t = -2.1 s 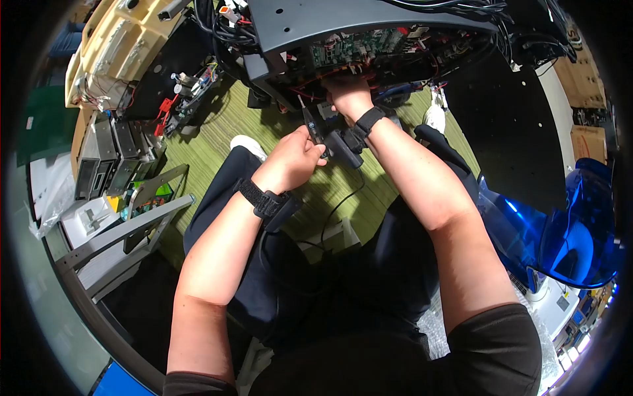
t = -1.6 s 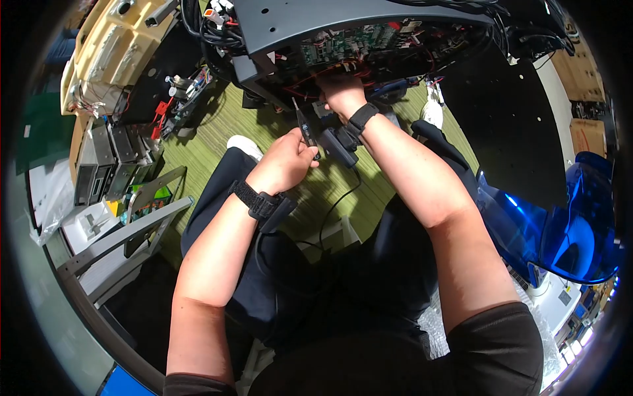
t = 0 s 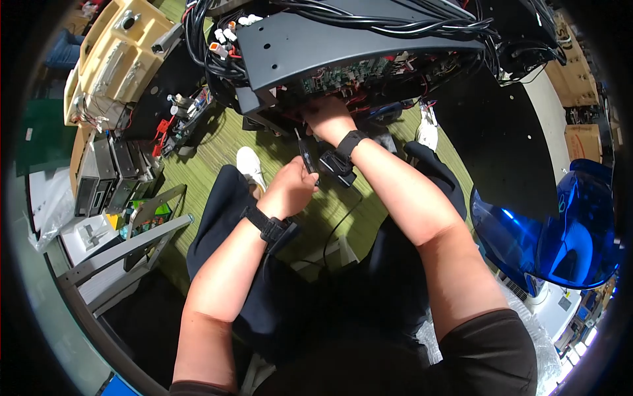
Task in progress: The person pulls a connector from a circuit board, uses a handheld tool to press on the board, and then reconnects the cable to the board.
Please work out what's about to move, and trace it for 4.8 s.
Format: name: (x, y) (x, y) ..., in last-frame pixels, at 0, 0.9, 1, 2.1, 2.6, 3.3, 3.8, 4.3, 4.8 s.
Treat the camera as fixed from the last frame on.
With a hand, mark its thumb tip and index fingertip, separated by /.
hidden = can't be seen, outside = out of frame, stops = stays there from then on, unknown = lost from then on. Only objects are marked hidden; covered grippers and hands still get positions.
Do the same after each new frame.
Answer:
black pen-style tester screwdriver: (306, 156) (291, 163) (292, 164) (313, 147) (318, 144) (319, 139) (320, 140) (320, 141) (307, 156)
left hand: (315, 173)/(311, 173) (300, 177)/(299, 176) (301, 179)/(299, 178) (315, 144)/(320, 151) (314, 138)/(324, 147) (315, 132)/(323, 140) (315, 134)/(326, 142) (315, 133)/(325, 141) (309, 159)/(316, 166)
right hand: (303, 106)/(305, 114) (297, 121)/(301, 115) (297, 127)/(301, 116) (315, 132)/(323, 141) (314, 131)/(321, 137) (310, 122)/(317, 133) (312, 130)/(322, 133) (315, 128)/(321, 134) (316, 153)/(321, 158)

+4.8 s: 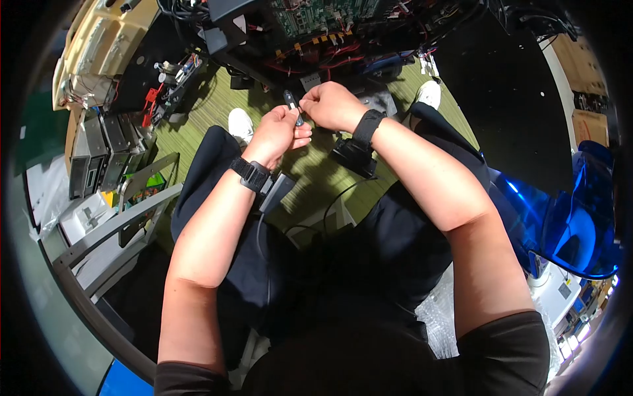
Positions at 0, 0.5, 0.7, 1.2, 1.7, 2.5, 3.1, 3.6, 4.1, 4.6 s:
black pen-style tester screwdriver: (293, 106) (291, 94) stops
left hand: (295, 109)/(302, 116) (292, 94)/(300, 99) (295, 92)/(303, 100) (295, 94)/(304, 102) (295, 92)/(303, 101) (296, 95)/(303, 101) (299, 96)/(305, 102) stops
right hand: (302, 102)/(309, 108) (296, 93)/(298, 102) (296, 92)/(298, 100) (300, 95)/(303, 102) (300, 94)/(301, 100) (303, 109)/(308, 101) (302, 107)/(307, 108) (304, 109)/(309, 110) stops

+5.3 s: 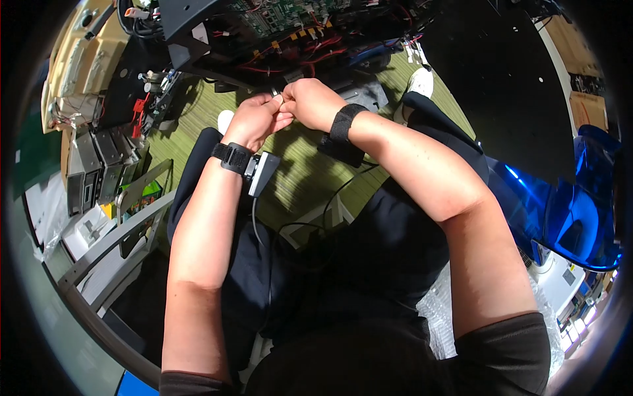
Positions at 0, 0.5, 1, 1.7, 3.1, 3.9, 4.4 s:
black pen-style tester screwdriver: (275, 94) (274, 93) (273, 94) (273, 94) (270, 94) (268, 94) (288, 113)
left hand: (279, 97)/(286, 100) (278, 97)/(284, 102) (278, 97)/(282, 101) (277, 96)/(280, 101) (280, 100)/(280, 98) (277, 92)/(277, 96) (304, 118)/(304, 129)
right hand: (285, 107)/(290, 107) (281, 107)/(287, 108) (281, 108)/(285, 106) (280, 108)/(284, 106) (288, 110)/(297, 94) (293, 101)/(301, 91) (283, 70)/(282, 70)

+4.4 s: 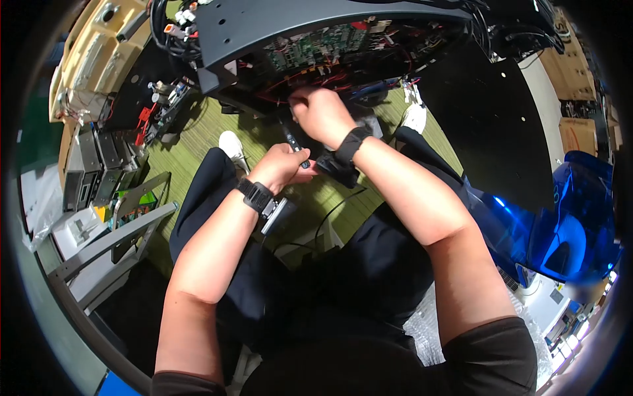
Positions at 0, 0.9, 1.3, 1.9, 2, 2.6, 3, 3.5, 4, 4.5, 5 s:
black pen-style tester screwdriver: (294, 144) (283, 134) (284, 133) (279, 130) (280, 129) (281, 128) stops
left hand: (308, 149)/(307, 159) (298, 156)/(306, 150) (303, 149)/(306, 145) (302, 151)/(303, 151) (302, 152)/(303, 151) (300, 154)/(303, 149) (297, 158)/(303, 147) (295, 158)/(301, 150) (292, 158)/(299, 152) (292, 158)/(301, 151) (296, 148)/(301, 150)
right hand: (295, 104)/(293, 103) (267, 90)/(269, 100) (270, 89)/(270, 101) (264, 86)/(270, 103) (264, 86)/(273, 104) (272, 89)/(274, 97) (271, 91)/(275, 95) (274, 93)/(273, 98) (273, 92)/(275, 97) stops

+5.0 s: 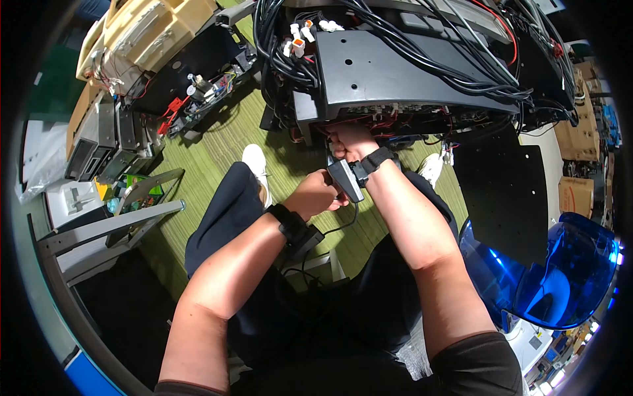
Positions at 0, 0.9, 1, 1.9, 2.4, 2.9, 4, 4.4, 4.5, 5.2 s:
black pen-style tester screwdriver: (330, 159) (331, 160) (331, 159) (331, 155) (337, 166) (356, 176) (367, 165) stops
left hand: (344, 185)/(347, 188) (341, 194)/(348, 187) (341, 193)/(349, 187) (344, 190)/(350, 187) (352, 184)/(353, 186) (368, 187)/(365, 190) (375, 175)/(371, 177) stops
right hand: (327, 124)/(333, 131) (327, 124)/(331, 133) (327, 121)/(331, 131) (327, 122)/(326, 127) (339, 123)/(334, 130) (378, 153)/(375, 162) (379, 164)/(379, 171) (378, 166)/(378, 171) unknown

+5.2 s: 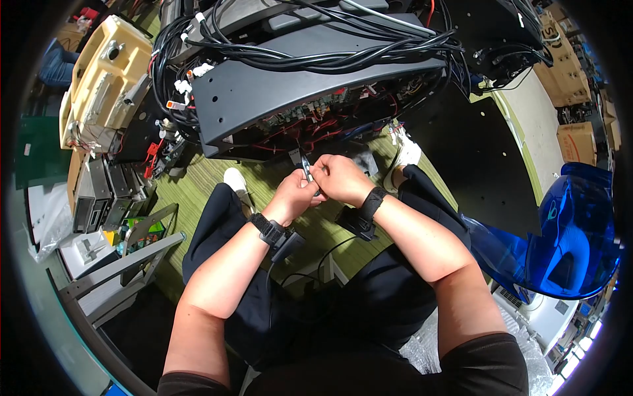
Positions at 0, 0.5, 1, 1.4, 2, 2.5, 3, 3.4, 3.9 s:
black pen-style tester screwdriver: (307, 169) (306, 168) (305, 169) (300, 168) (298, 161) (306, 155) (312, 150) (312, 146) (316, 151)
left hand: (321, 176)/(319, 178) (319, 177)/(319, 177) (318, 177)/(318, 176) (311, 179)/(312, 177) (312, 174)/(313, 176) (320, 170)/(321, 173) (329, 167)/(328, 168) stops
right hand: (314, 169)/(319, 173) (313, 169)/(319, 173) (311, 169)/(318, 172) (305, 170)/(313, 174) (308, 168)/(316, 167) (314, 161)/(325, 158) (322, 149)/(331, 123) (319, 148)/(323, 127) (317, 154)/(325, 140)

